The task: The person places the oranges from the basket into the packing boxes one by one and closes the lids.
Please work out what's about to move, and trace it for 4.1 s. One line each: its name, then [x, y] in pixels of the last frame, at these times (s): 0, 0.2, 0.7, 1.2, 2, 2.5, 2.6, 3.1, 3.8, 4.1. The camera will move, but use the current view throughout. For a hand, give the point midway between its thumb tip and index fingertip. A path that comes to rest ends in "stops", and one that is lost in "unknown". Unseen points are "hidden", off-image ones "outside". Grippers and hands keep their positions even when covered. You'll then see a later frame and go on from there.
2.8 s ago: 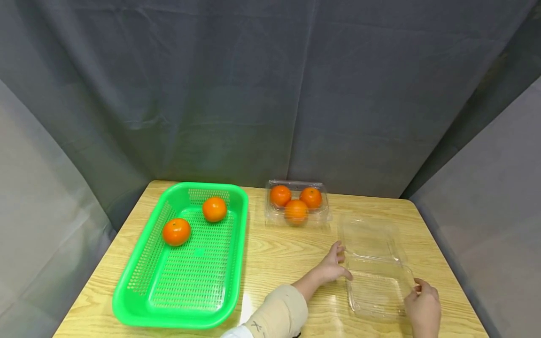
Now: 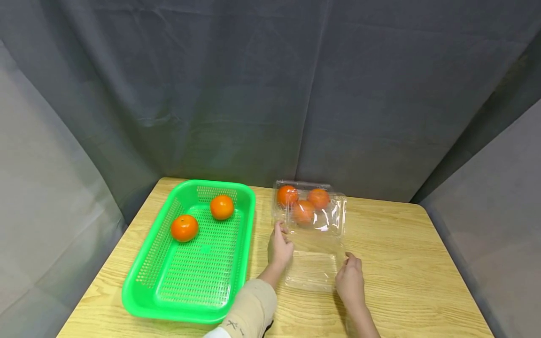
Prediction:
left hand: [293, 231] [290, 229] [285, 226] [285, 227] [285, 224] [287, 218] [287, 215] [282, 195] [259, 189] [245, 190]
right hand: [352, 257] [348, 256] [342, 253] [340, 256] stops

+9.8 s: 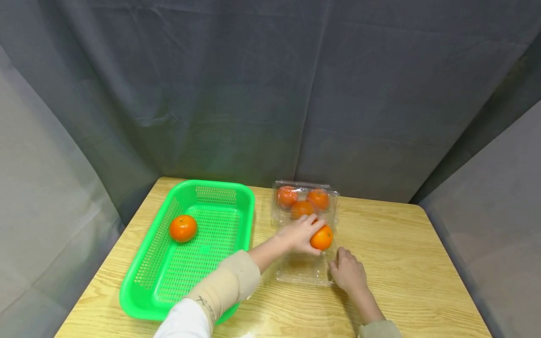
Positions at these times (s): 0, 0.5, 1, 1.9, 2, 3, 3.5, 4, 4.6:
orange: [320, 237] [319, 250] [319, 254] stops
left hand: [330, 236] [329, 248] [329, 251] [326, 252] [326, 252] [322, 251] [312, 237] [290, 215] [251, 202]

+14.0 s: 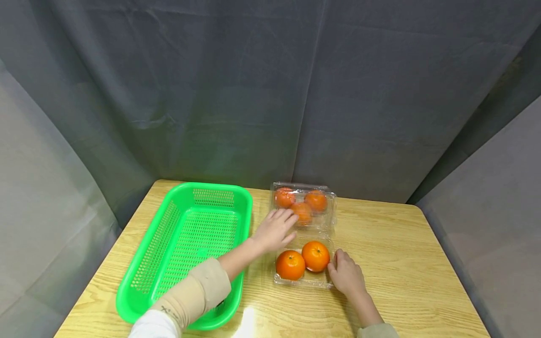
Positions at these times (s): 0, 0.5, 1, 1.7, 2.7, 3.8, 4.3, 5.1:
clear plastic clamshell box: [303, 242] [303, 242] [303, 242] [302, 242] [303, 246] [304, 258] stops
left hand: [305, 223] [289, 193] [285, 188] [287, 189] [294, 202] [298, 238] [297, 257] [291, 264]

